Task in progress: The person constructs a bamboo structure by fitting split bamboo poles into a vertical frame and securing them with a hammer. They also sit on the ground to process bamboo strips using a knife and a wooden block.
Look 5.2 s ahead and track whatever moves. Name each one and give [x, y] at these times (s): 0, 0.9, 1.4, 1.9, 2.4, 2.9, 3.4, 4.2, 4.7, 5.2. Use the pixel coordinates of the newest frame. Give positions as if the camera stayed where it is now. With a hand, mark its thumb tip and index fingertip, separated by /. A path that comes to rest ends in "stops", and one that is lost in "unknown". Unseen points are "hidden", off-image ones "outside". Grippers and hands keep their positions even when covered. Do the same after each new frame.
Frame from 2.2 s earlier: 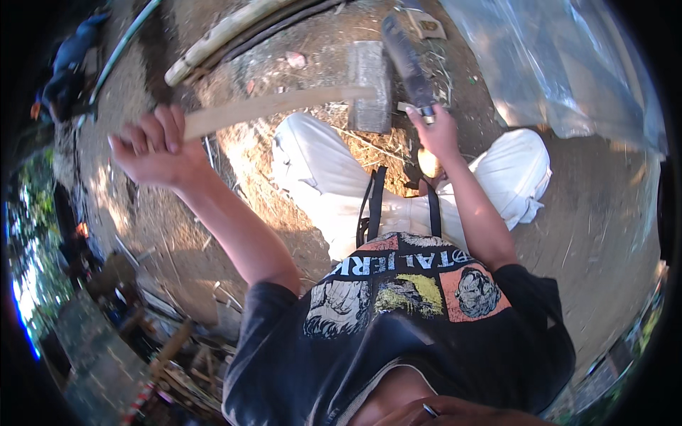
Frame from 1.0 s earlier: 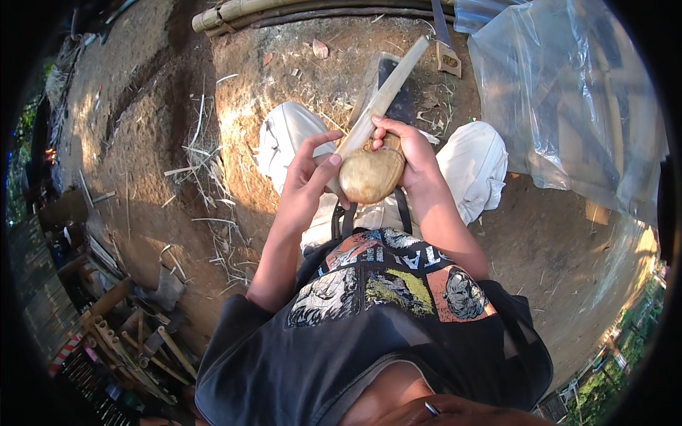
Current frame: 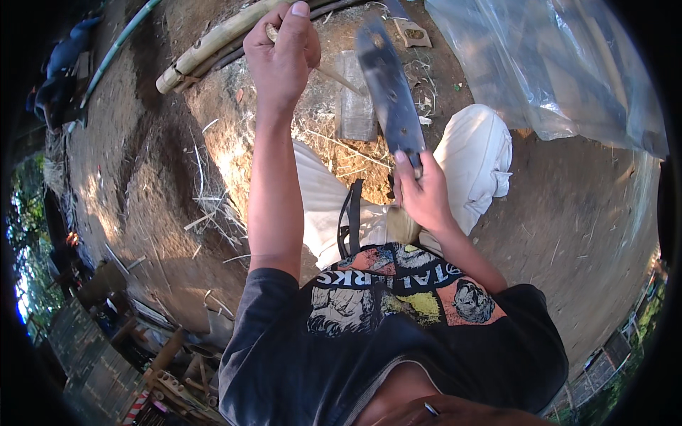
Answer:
split bamboo slat: [325, 72] [308, 71] [313, 68] [306, 75] [296, 77] [299, 79] [290, 81] [283, 75] [281, 79] [292, 79]
machete with wooden handle: [396, 117] [352, 104] [362, 94] [376, 76] [370, 81] [374, 93] [347, 94] [356, 93] [346, 102] [341, 118]
left hand: [292, 5]/[293, 45] outside/[268, 22] outside/[282, 15] outside/[263, 24] outside/[246, 31] outside/[258, 24] [225, 5]/[246, 46] [212, 2]/[232, 39] [203, 17]/[224, 61] [197, 16]/[215, 59]
right hand: [394, 160]/[397, 157] [371, 148]/[377, 139] [381, 139]/[389, 133] [386, 137]/[391, 124] [383, 133]/[388, 121] [388, 148]/[394, 137] [375, 155]/[384, 139] [373, 138]/[382, 132] [372, 142]/[377, 133] [375, 146]/[382, 143]

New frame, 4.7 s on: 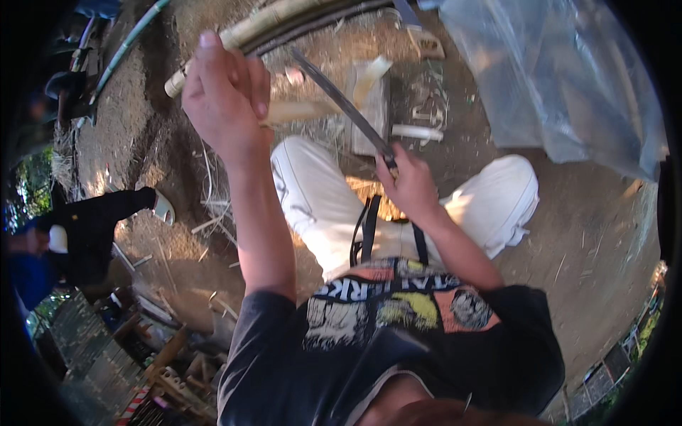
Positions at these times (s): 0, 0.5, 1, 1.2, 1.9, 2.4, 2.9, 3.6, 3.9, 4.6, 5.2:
split bamboo slat: [290, 111] [302, 109] [311, 113] [308, 113] [319, 107] [306, 99] [294, 103] [300, 114] [310, 111] [294, 121] [290, 121]
machete with wooden handle: [357, 119] [353, 134] [389, 129] [356, 124] [397, 134] [343, 125] [335, 124] [366, 126] [366, 135] [341, 143] [378, 121]
left hand: [204, 42]/[229, 90] [198, 40]/[220, 88] [197, 48]/[216, 96] [190, 53]/[209, 97] [228, 22]/[236, 72] [232, 21]/[242, 70] [194, 34]/[181, 46] [189, 59]/[177, 65] [192, 57]/[195, 57] [183, 73]/[191, 66] [190, 79]/[203, 69]
right hand: [382, 162]/[388, 153] [385, 164]/[392, 161] [400, 160]/[402, 157] [386, 162]/[393, 156] [394, 158]/[400, 155] [372, 181]/[376, 168] [378, 190]/[385, 177] [388, 182]/[395, 177] [389, 178]/[395, 167] [381, 175]/[389, 160] [391, 158]/[399, 152]

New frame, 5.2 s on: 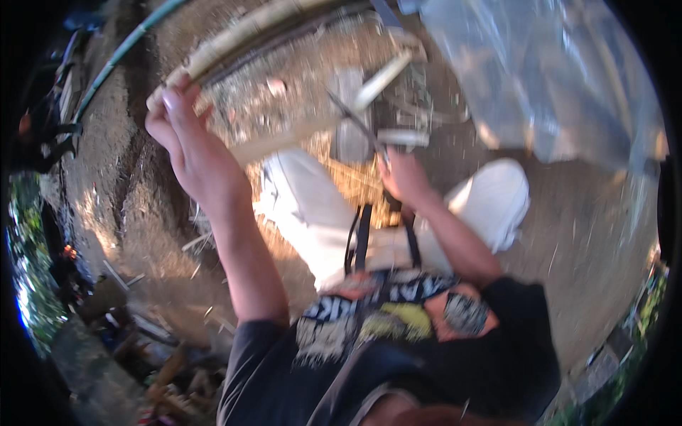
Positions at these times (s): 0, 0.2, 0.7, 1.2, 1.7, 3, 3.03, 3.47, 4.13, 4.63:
split bamboo slat: [272, 143] [271, 146] [276, 146] [281, 156] [216, 175] [205, 179] [204, 179] [199, 188] [240, 207] [267, 168]
machete with wooden handle: [362, 128] [352, 143] [381, 129] [374, 133] [355, 103] [332, 146] [332, 146] [332, 146] [332, 146] [357, 106]
left hand: [163, 107]/[177, 92] [161, 99]/[175, 83] [166, 105]/[190, 92] [145, 154]/[185, 149] [110, 286]/[116, 285] [176, 193]/[195, 159] [176, 193]/[196, 159] [167, 201]/[187, 173] [225, 229]/[177, 214] [286, 216]/[294, 218]
right hand: [378, 165]/[386, 158] [374, 165]/[382, 161] [387, 155]/[393, 155] [390, 159]/[397, 158] [365, 135]/[370, 116] [321, 221]/[302, 197] [321, 222]/[303, 198] [322, 236]/[305, 212] [363, 157]/[333, 155] [375, 148]/[381, 114]

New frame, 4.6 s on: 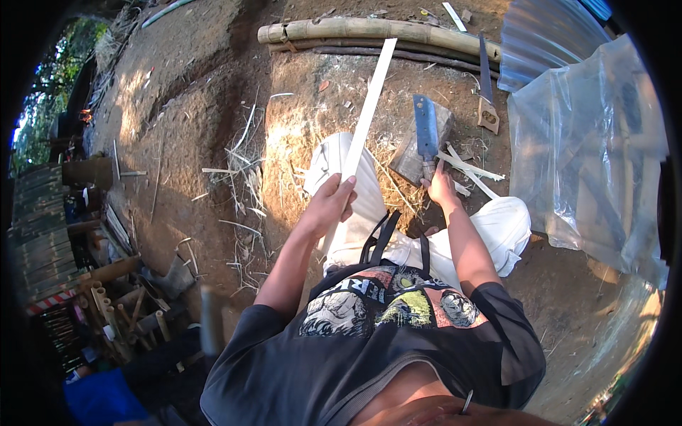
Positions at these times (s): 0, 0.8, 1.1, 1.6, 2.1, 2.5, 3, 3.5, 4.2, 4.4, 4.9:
split bamboo slat: [360, 133] [389, 138] [397, 160] [399, 154] [402, 170] [384, 169] [388, 170] [394, 185] [369, 186] [369, 183] [368, 198]
machete with wooden handle: [426, 141] [370, 188] [405, 147] [374, 189] [438, 126] [490, 131] [355, 214] [417, 142] [362, 185] [376, 166] [407, 136]
left hand: [352, 177]/[353, 185] [378, 177]/[386, 185] [379, 190]/[392, 197] [382, 192]/[393, 198] [380, 211]/[390, 214] [360, 223]/[367, 218] [384, 221]/[391, 222] [383, 243]/[390, 240] [371, 238]/[374, 237] [368, 239]/[373, 228] [348, 272]/[356, 261]
right hand: [423, 179]/[443, 156] [414, 202]/[423, 189] [441, 181]/[451, 173] [436, 195]/[439, 191] [463, 160]/[472, 155] [486, 144]/[492, 150] [407, 225]/[413, 214] [438, 175]/[448, 173] [416, 188]/[420, 184] [414, 185]/[419, 176] [435, 160]/[441, 157]

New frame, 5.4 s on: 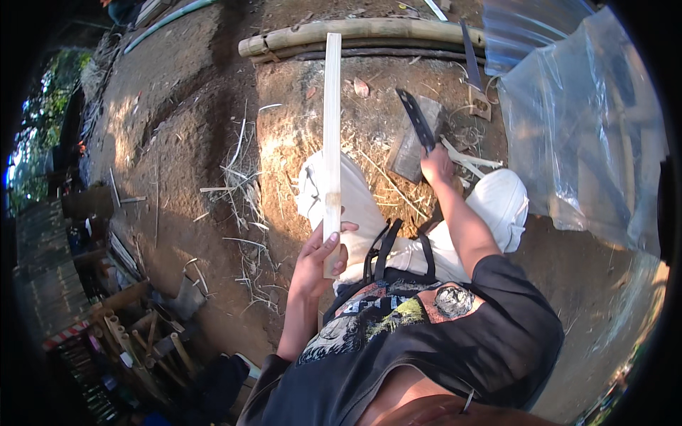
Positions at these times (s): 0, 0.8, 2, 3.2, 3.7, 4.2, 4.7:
split bamboo slat: [332, 160] [312, 121] hidden hidden hidden hidden hidden
machete with wooden handle: [420, 126] [404, 125] hidden hidden hidden hidden hidden
left hand: [334, 231]/[342, 214] [313, 193]/[339, 190] unknown
right hand: [422, 148]/[434, 150] [396, 146]/[397, 145] unknown

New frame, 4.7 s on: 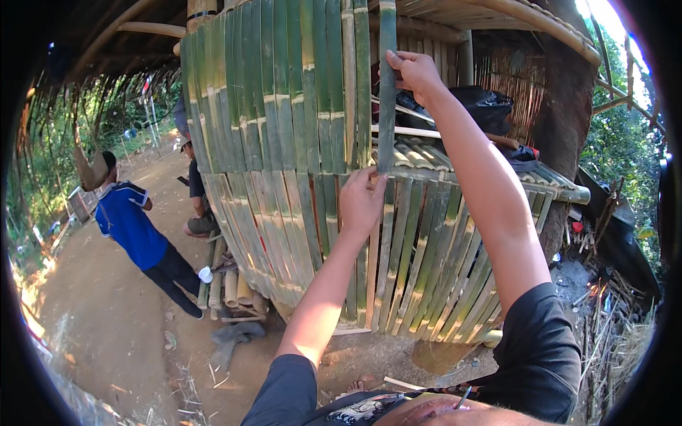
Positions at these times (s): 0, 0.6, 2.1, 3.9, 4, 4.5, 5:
split bamboo slat: [387, 85] [383, 110] [380, 106] [370, 115] [373, 110] [383, 84] [384, 86]
left hand: [384, 178]/[376, 169] [381, 181]/[375, 171] [378, 18]/[371, 1] [391, 16]/outside [386, 18]/outside [391, 22]/outside [386, 14]/outside
right hand: [386, 51]/[382, 57] [381, 65]/[379, 70] [374, 72]/[379, 74] [455, 199]/[454, 198] [452, 160]/[451, 151] outside outside

